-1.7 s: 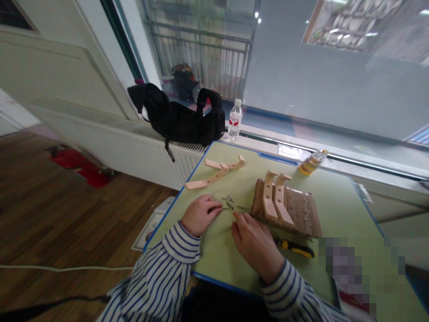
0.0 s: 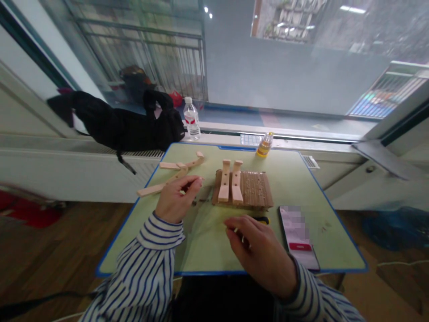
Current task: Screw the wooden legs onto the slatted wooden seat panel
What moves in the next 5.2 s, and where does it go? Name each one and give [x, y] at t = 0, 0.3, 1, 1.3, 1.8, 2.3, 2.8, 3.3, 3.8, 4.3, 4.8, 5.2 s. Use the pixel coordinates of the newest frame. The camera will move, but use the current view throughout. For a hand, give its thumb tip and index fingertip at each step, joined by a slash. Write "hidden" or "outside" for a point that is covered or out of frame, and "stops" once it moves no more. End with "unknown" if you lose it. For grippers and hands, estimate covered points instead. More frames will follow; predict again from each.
left hand: [201, 182]/[202, 182] [213, 178]/[215, 179] [222, 179]/[230, 173] [226, 184]/[236, 174] [228, 183]/[235, 175] [228, 184]/[234, 176] [228, 185]/[234, 177] [229, 185]/[234, 177] [229, 185]/[234, 177] [228, 186]/[235, 176] [216, 170]/[222, 169] [213, 174]/[217, 172]
right hand: [232, 236]/[224, 229] [257, 209]/[252, 205] [246, 170]/[245, 170] [243, 169]/[240, 167] [239, 168]/[236, 166] [236, 168]/[233, 169] [235, 170]/[232, 171] [235, 170]/[231, 172] [234, 170]/[232, 169] [238, 169]/[235, 167] [268, 200]/[263, 197] [268, 223]/[265, 218]

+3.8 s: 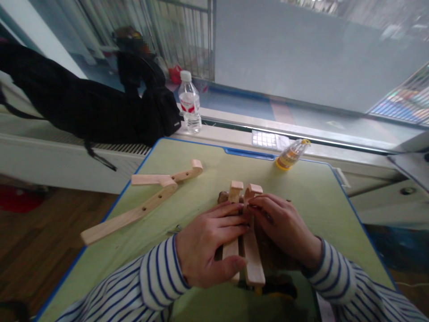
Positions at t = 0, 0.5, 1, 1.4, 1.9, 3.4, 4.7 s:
yellow and black screwdriver: [271, 288] [271, 288] [271, 288] [271, 288] [288, 317] [295, 200] [274, 192]
left hand: [249, 269]/[256, 232] [248, 271]/[256, 232] [225, 223]/[234, 217] [220, 261]/[228, 245] [224, 278]/[225, 249] [248, 224]/[250, 199] [248, 225]/[250, 204]
right hand: [254, 211]/[249, 208] [263, 216]/[257, 208] [327, 305]/[312, 290] outside outside [321, 216]/[316, 193] [288, 206]/[281, 180]

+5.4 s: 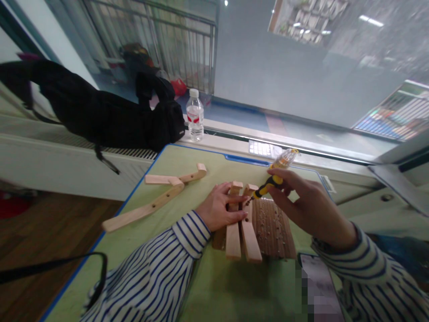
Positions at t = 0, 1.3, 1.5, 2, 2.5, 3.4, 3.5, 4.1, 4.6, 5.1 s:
right hand: [273, 193]/[268, 175] [270, 195]/[264, 176] [269, 195]/[264, 174] [267, 191]/[261, 173] [266, 194]/[258, 178] [268, 196]/[261, 179] [267, 195]/[261, 178] [263, 194]/[263, 177] [264, 197]/[263, 173] [263, 198]/[266, 175]

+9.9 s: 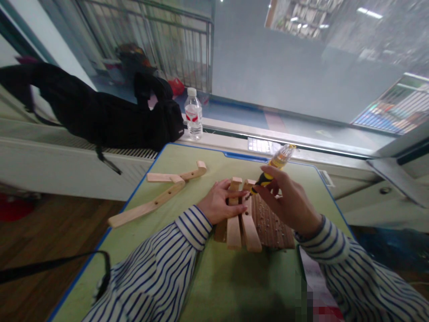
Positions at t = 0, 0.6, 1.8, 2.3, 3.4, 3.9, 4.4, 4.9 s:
left hand: [247, 209]/[249, 194] [248, 210]/[249, 194] [262, 192]/[257, 175] [264, 189]/[262, 183] [260, 190]/[264, 184] [258, 189]/[259, 188] [259, 190]/[263, 190] [261, 188]/[262, 187]
right hand: [260, 191]/[261, 171] [260, 191]/[260, 169] [269, 190]/[265, 166] [272, 187]/[263, 163] [266, 183]/[260, 171] [268, 187]/[254, 172] stops

